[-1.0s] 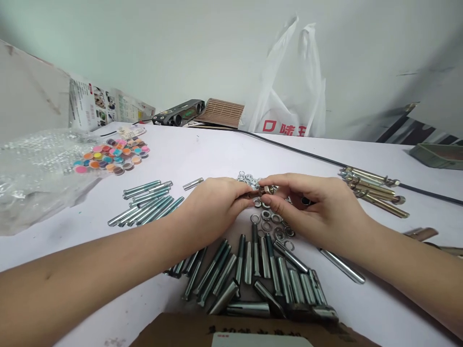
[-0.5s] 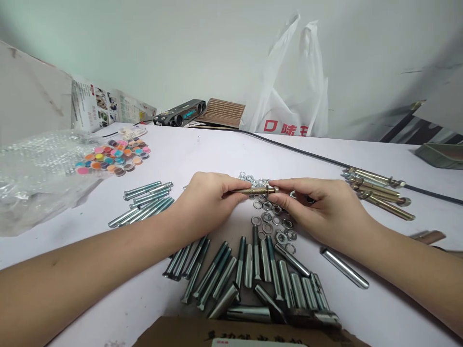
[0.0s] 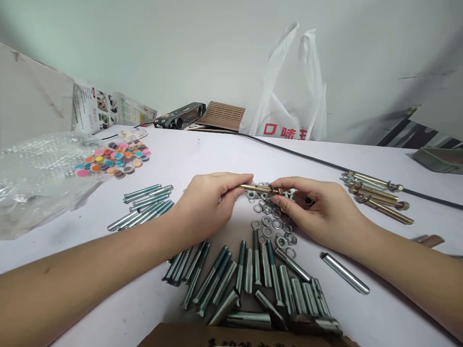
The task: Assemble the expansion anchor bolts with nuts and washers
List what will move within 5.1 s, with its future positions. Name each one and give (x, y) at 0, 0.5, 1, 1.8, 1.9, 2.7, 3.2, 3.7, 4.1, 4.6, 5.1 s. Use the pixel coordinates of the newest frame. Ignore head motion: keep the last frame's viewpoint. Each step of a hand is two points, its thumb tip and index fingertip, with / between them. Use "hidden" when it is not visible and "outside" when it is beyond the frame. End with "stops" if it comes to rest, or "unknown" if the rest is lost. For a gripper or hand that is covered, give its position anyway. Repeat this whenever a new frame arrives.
gold anchor bolt: (257, 188) (263, 188) (274, 198) (264, 187) (263, 184) (267, 190) (266, 188) (267, 191) (273, 197) (266, 193) (266, 196)
small metal nut: hidden hidden hidden (278, 230) (282, 224) (286, 192) (286, 188) (289, 193) (297, 200) (292, 194) (291, 196)
left hand: (244, 189)/(253, 177) (248, 194)/(257, 186) (251, 200)/(264, 196) (247, 190)/(252, 182) (246, 188)/(251, 180) (248, 193)/(256, 186) (247, 192)/(255, 184) (249, 187)/(253, 182) (252, 197)/(262, 192) (248, 193)/(250, 198) (250, 199)/(245, 207)
right hand: (277, 199)/(270, 191) (280, 194)/(274, 188) (295, 185)/(290, 221) (278, 233)/(284, 238) (283, 231)/(286, 232) (287, 186)/(280, 200) (281, 195)/(276, 195) (285, 204)/(281, 193) (291, 186)/(302, 235) (290, 203)/(287, 209) (289, 204)/(288, 214)

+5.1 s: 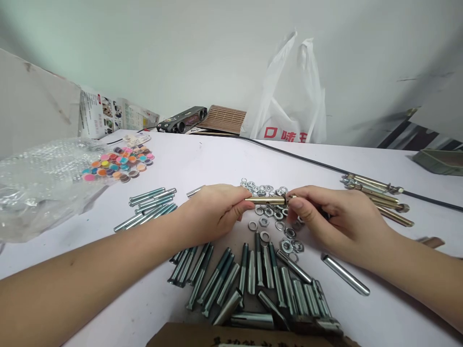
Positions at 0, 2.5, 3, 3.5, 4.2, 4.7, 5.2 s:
long silver sleeve: (346, 274) (346, 274) (346, 274) (346, 274) hidden hidden (370, 315)
short silver sleeve: hidden (330, 233) (330, 233) (321, 226) hidden hidden (306, 236)
silver bolt with flared end: (243, 270) (243, 270) (243, 270) (243, 270) (243, 270) (243, 270) (244, 256)
left hand: (252, 203)/(247, 211) (252, 202)/(250, 210) (225, 171)/(244, 200) (213, 152)/(241, 195) (223, 217)/(253, 221) (252, 280)/(246, 236) (257, 276)/(244, 253)

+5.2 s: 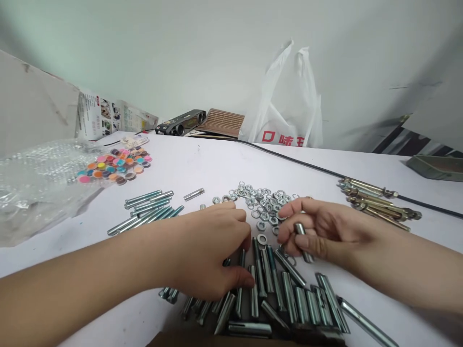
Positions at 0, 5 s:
short silver sleeve: (303, 242) (253, 218)
left hand: (254, 283)/(241, 258) (265, 232)/(266, 233)
right hand: (289, 231)/(279, 214) (293, 213)/(280, 211)

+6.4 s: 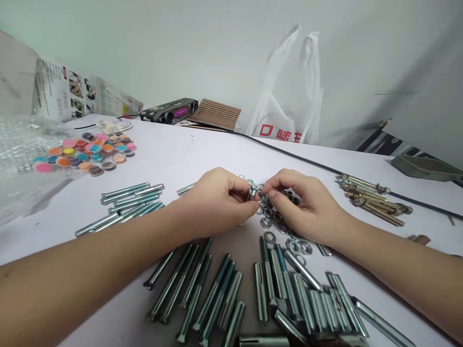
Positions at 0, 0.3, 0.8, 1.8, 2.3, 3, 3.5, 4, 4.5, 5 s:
thin silver washer: hidden hidden hidden hidden hidden hidden hidden hidden (266, 191) (256, 185)
left hand: (261, 206)/(257, 214) (260, 206)/(253, 212) (259, 206)/(252, 209) (258, 207)/(251, 209) (258, 207)/(252, 208) (257, 207)/(249, 209) (258, 207)/(251, 208) (259, 207)/(250, 209) (261, 208)/(250, 209) (260, 206)/(255, 206)
right hand: (274, 196)/(265, 196) (275, 207)/(261, 204) (262, 209)/(261, 209) (260, 216)/(259, 213) (260, 221)/(258, 217) (263, 214)/(270, 218) (258, 217)/(262, 212) (259, 216)/(268, 217) (265, 194)/(269, 199) (260, 183)/(252, 187)

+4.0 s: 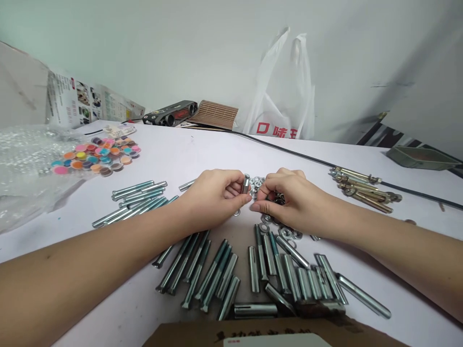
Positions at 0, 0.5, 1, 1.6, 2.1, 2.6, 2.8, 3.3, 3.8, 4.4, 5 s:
thin silver washer: hidden (256, 182) (247, 177) (248, 181) (248, 180) (247, 181) (247, 182) hidden hidden hidden hidden
right hand: (253, 206)/(261, 207) (255, 185)/(260, 189) (250, 175)/(244, 179) (250, 177)/(240, 182) (258, 190)/(254, 191) (258, 192)/(267, 193) (261, 191)/(266, 195) (256, 180)/(250, 173) (253, 182)/(247, 174) (251, 183)/(247, 179) (269, 169)/(251, 173)

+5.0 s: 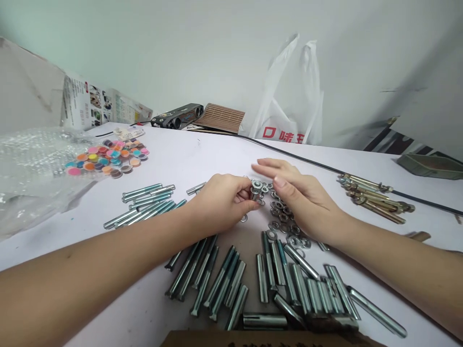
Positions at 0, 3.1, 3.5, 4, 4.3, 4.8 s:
short silver sleeve: (323, 245) (317, 214) (286, 187) (277, 196) (283, 182) (283, 180)
silver bolt with flared end: (268, 261) (268, 261) (267, 248) (261, 229) (270, 202) (267, 198)
left hand: (259, 204)/(247, 207) (256, 205)/(257, 209) (286, 277)/(257, 239) (257, 234)/(255, 239) (269, 209)/(267, 209) (269, 205)/(266, 204)
right hand: (280, 176)/(261, 179) (315, 206)/(334, 207) (280, 194)/(275, 204) (272, 202)/(267, 202) (277, 186)/(272, 178) (277, 189)/(272, 178)

